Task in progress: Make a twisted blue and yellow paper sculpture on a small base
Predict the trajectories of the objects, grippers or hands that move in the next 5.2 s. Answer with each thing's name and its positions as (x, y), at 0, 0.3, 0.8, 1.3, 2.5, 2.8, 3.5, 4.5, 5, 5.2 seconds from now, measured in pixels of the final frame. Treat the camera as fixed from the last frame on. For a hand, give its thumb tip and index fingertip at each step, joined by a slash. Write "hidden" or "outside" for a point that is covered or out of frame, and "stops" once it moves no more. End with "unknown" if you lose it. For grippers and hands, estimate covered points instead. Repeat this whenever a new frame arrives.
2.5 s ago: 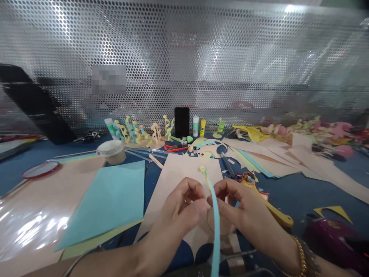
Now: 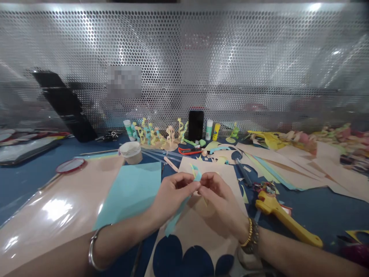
light blue paper strip: (184, 203) (187, 207) (197, 185) (187, 221) (192, 218) (194, 221) (196, 221) (209, 191) stops
yellow paper stick on round base: (201, 189) (203, 195) (201, 199) (204, 202) (205, 204) (208, 206) (213, 208) stops
left hand: (200, 184)/(196, 189) (200, 188)/(198, 190) (201, 192)/(197, 194) (201, 197)/(199, 197) (202, 198)/(200, 201) (205, 199)/(202, 206) (209, 201)/(206, 210) (210, 199)/(206, 202) stops
right hand: (200, 185)/(201, 182) (199, 189)/(201, 191) (202, 193)/(199, 194) (201, 192)/(203, 200) (206, 204)/(207, 208) (209, 208)/(207, 213) (209, 198)/(212, 211) (211, 195)/(211, 205) (211, 198)/(213, 210) (212, 199)/(214, 211)

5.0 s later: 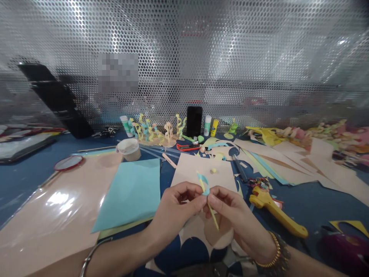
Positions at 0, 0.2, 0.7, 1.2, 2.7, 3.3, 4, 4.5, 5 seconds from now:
light blue paper strip: (206, 189) (206, 188) (202, 214) (212, 210) (205, 189) (205, 189) (212, 198) (216, 210) (219, 214)
yellow paper stick on round base: (210, 205) (210, 205) (210, 206) (201, 198) (200, 200) (198, 198) (195, 196) (194, 197) (202, 202)
yellow hot glue gun: (270, 205) (270, 205) (270, 205) (270, 205) (270, 205) (270, 205) (270, 205) (262, 201) (252, 196)
left hand: (207, 198)/(203, 200) (208, 198)/(204, 200) (207, 195)/(214, 185) (203, 190)/(207, 185) (205, 191)/(207, 199) (202, 190)/(203, 196) (199, 188)/(200, 195) (201, 190)/(198, 192) (207, 200)/(208, 203)
right hand: (208, 195)/(209, 207) (208, 197)/(210, 207) (206, 196)/(208, 209) (210, 190)/(211, 204) (210, 194)/(211, 198) (210, 195)/(211, 201) (249, 176)/(249, 172) unknown

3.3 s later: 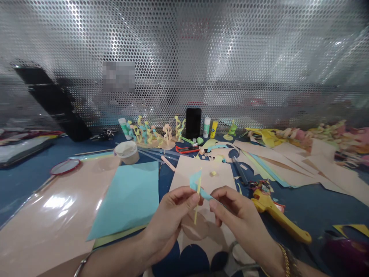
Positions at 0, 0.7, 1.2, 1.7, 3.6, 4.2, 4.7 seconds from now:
light blue paper strip: (204, 194) (212, 203) (216, 217) (219, 220) (214, 214) stops
yellow hot glue gun: (272, 209) (272, 209) (262, 205) (254, 201) (267, 213) stops
left hand: (201, 195)/(202, 202) (198, 193)/(200, 200) (200, 195)/(197, 197) (207, 205)/(208, 209) (201, 198)/(198, 200) stops
right hand: (209, 201)/(211, 206) (250, 180)/(250, 175) unknown

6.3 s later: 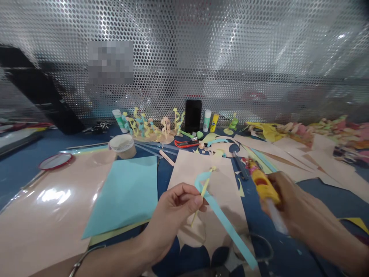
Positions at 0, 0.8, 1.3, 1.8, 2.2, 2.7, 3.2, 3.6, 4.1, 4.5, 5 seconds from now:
light blue paper strip: (219, 212) (227, 221) (244, 234) (226, 206) (225, 204) (224, 202) (224, 202) (224, 202) (225, 202) (238, 228) (227, 225)
yellow paper stick on round base: (200, 200) (204, 207) (220, 217) (221, 219) (221, 220) (221, 219) (221, 220) (221, 220) (221, 218) (223, 220) (224, 219)
yellow hot glue gun: (264, 186) (265, 196) (277, 202) stops
left hand: (205, 197)/(199, 199) (209, 200)/(204, 203) (225, 211)/(220, 213) (225, 212)/(219, 212) (227, 214)/(221, 213) (227, 214)/(222, 211) (227, 214)/(223, 212) (227, 214)/(222, 211) (225, 213)/(221, 210) (227, 215)/(223, 213) (227, 219)/(222, 218)
right hand: (262, 199)/(267, 190) (263, 198)/(269, 190) (232, 215)/(225, 209) (231, 215)/(229, 216) (232, 215)/(230, 218) (231, 214)/(228, 216) (231, 215)/(229, 217) (231, 215)/(229, 214) (231, 217)/(229, 216) (232, 209)/(230, 216) (231, 214)/(229, 217)

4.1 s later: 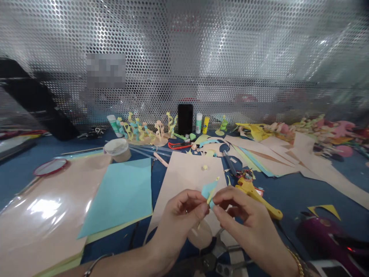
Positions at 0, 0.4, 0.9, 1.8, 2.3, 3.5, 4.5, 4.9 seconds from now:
light blue paper strip: (209, 195) (220, 216) (211, 215) (207, 220) (207, 224) (210, 191) (211, 197) (212, 197)
yellow paper stick on round base: (206, 209) (207, 211) (208, 210) (212, 211) (215, 212) (216, 190) (207, 199) (210, 196)
left hand: (209, 204)/(207, 202) (210, 206)/(208, 205) (211, 209)/(207, 210) (216, 208)/(211, 203) (215, 210)/(220, 219) (206, 206)/(201, 198) (212, 210)/(208, 210) (211, 206)/(205, 200)
right hand: (215, 208)/(212, 207) (215, 201)/(214, 207) (214, 205)/(212, 208) (214, 207)/(214, 212) (218, 208)/(217, 210) (215, 203)/(218, 205) (205, 216)/(205, 221) (211, 212)/(211, 214)

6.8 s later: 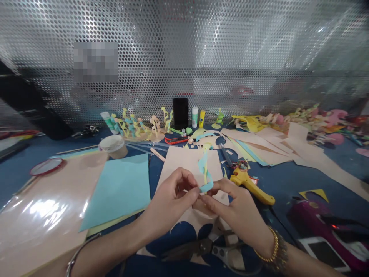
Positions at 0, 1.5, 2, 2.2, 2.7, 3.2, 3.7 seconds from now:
left hand: (198, 189)/(195, 187) (202, 199)/(200, 190) (199, 198)/(196, 184) (201, 197)/(197, 186) (205, 198)/(204, 194) (202, 197)/(202, 194) (203, 194)/(203, 191)

